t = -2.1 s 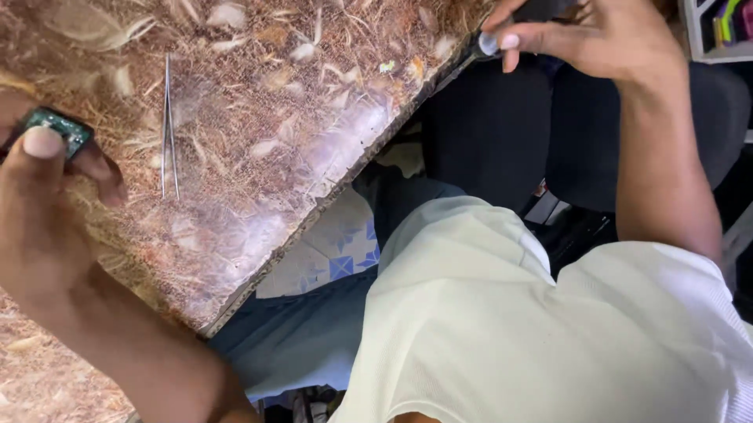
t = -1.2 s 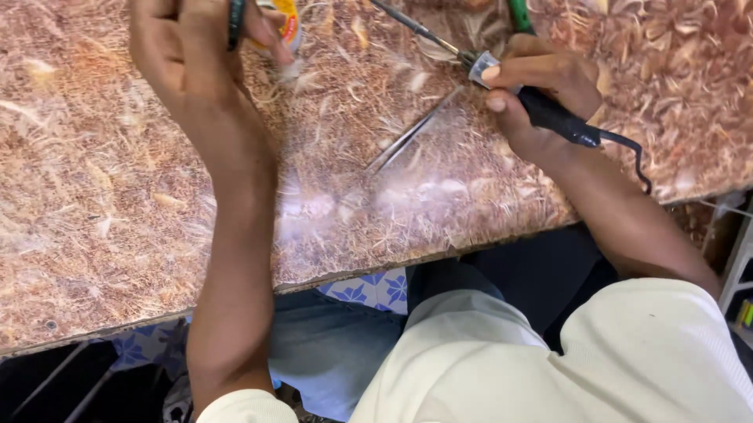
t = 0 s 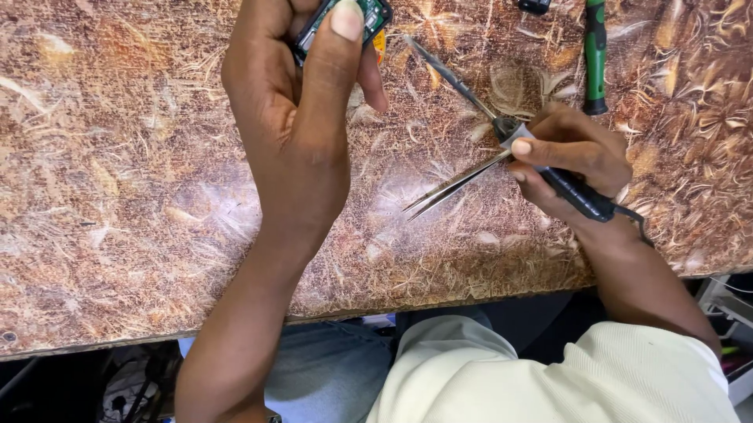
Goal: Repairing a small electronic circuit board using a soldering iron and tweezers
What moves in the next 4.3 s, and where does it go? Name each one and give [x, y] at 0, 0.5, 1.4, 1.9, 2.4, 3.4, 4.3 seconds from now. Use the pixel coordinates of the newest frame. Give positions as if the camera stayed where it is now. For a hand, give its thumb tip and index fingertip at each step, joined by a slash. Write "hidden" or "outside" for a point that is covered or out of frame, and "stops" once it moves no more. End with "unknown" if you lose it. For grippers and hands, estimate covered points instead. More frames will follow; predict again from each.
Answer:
green circuit board in black casing: [339, 26] [417, 70] [489, 125] [488, 119] [488, 119] [486, 119] [480, 111]
soldering iron with black and gray handle: [515, 136] [620, 92] [707, 225] [674, 235] [663, 235] [630, 252] [574, 260]
left hand: [341, 7]/[364, 7] [432, 67]/[442, 66] [506, 125]/[500, 130] [504, 123]/[502, 129] [503, 123]/[501, 129] [500, 122]/[499, 130] [500, 109]/[493, 125]
right hand: [510, 172]/[525, 154] [667, 110]/[655, 98] outside/[738, 239] [726, 289]/[689, 250] [705, 290]/[705, 253] [653, 304]/[661, 275] [563, 285]/[579, 283]

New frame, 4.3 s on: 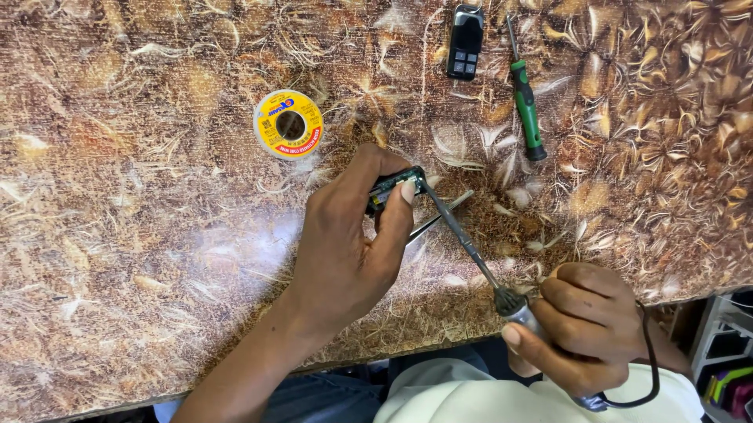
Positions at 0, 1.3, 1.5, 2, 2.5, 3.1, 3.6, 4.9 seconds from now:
soldering iron with black and gray handle: [515, 310] [503, 305] stops
right hand: [506, 335]/[521, 333] [488, 324]/[504, 328] [488, 325]/[504, 327] [496, 330]/[507, 327] [492, 327]/[505, 325] [494, 332]/[507, 330] [488, 326]/[502, 328] [486, 324]/[503, 327]

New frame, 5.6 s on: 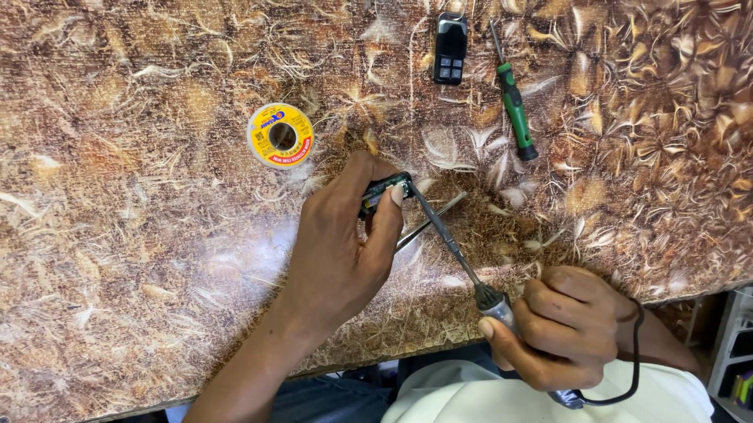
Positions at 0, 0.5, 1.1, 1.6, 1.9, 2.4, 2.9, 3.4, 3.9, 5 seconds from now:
green circuit board in black casing: [386, 190] [389, 190] [415, 210] [421, 215] [409, 193] [418, 179] [414, 179] stops
soldering iron with black and gray handle: [493, 305] [538, 301] [522, 231] [502, 229] [531, 244] [669, 249] [612, 242] [601, 246] [592, 247] [557, 265]
left hand: [399, 188]/[400, 198] [404, 191]/[401, 202] [423, 231]/[429, 211] [428, 238]/[435, 208] [419, 213]/[425, 200] [415, 208]/[419, 208] [404, 210]/[416, 211] [399, 210]/[415, 213] [399, 212]/[413, 212] [398, 208]/[413, 194]
right hand: [476, 324]/[495, 326] [530, 334]/[545, 324] [500, 261]/[494, 235] [488, 256]/[467, 223] [519, 263]/[491, 248] [714, 285]/[679, 255] [650, 273]/[639, 243] [640, 277]/[630, 247] [627, 281]/[623, 252] [583, 308]/[595, 277]

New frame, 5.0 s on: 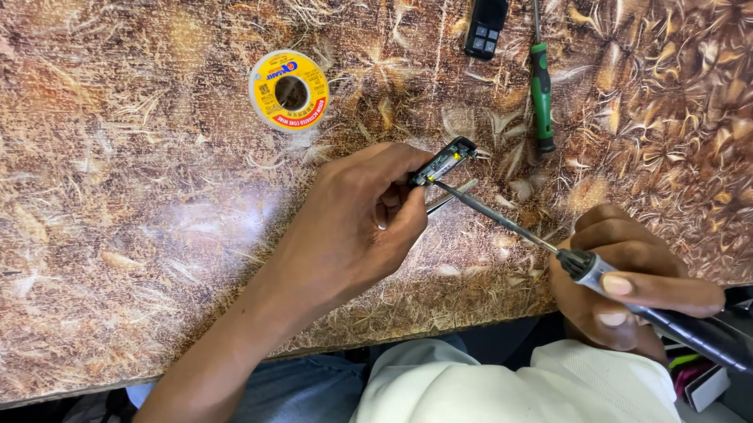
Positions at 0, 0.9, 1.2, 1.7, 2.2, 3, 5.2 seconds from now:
soldering iron with black and gray handle: [586, 268] [587, 274] [586, 275] [584, 277] [584, 279] [566, 282] hidden
left hand: [426, 192]/[440, 177] [424, 197]/[440, 210] [424, 195]/[434, 217] [420, 198]/[432, 218] [418, 196]/[430, 211] [419, 194]/[434, 184] [255, 164]/[252, 176]
right hand: [613, 316]/[624, 284] [617, 321]/[627, 295] [615, 327]/[625, 294] [609, 325]/[622, 298] [612, 330]/[622, 300] [590, 320]/[598, 308] unknown

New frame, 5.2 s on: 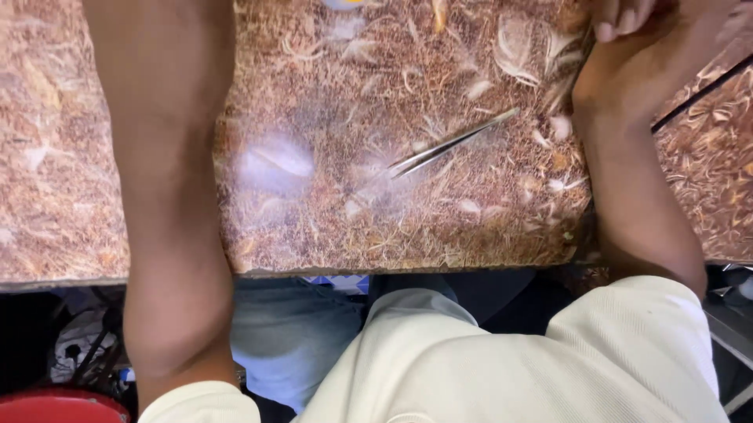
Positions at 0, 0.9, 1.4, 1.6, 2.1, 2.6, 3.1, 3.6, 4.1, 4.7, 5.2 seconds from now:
soldering iron with black and gray handle: hidden outside outside outside [693, 111] [678, 101] [663, 109] [634, 127] [617, 133] [619, 136] [622, 149]
left hand: [275, 52]/[270, 67] outside outside outside [425, 8]/[443, 10] [422, 10]/[419, 39] [418, 14]/[421, 41] [414, 10]/[420, 38] [407, 5]/[437, 14] [417, 10]/[437, 5] [416, 12]/outside

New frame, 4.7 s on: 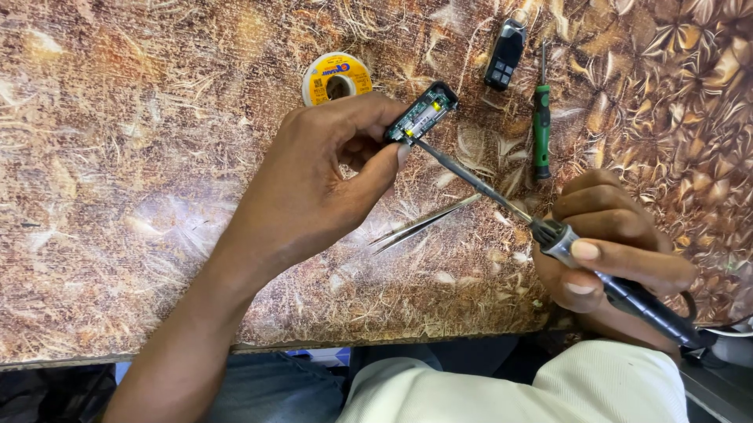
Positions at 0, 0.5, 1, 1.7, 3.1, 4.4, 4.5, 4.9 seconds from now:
soldering iron with black and gray handle: [557, 240] [561, 248] [556, 247] [550, 247] [544, 250] [554, 238] stops
left hand: [403, 151]/[417, 146] [402, 152]/[420, 141] [399, 153]/[417, 152] [397, 152]/[417, 148] [395, 153]/[410, 155] [392, 153]/[408, 159] stops
right hand: [586, 278]/[601, 255] [590, 292]/[606, 266] [584, 290]/[600, 265] [574, 286]/[593, 265] [569, 291]/[578, 263] [580, 276]/[592, 252] [583, 278]/[594, 252] [577, 277]/[592, 256]

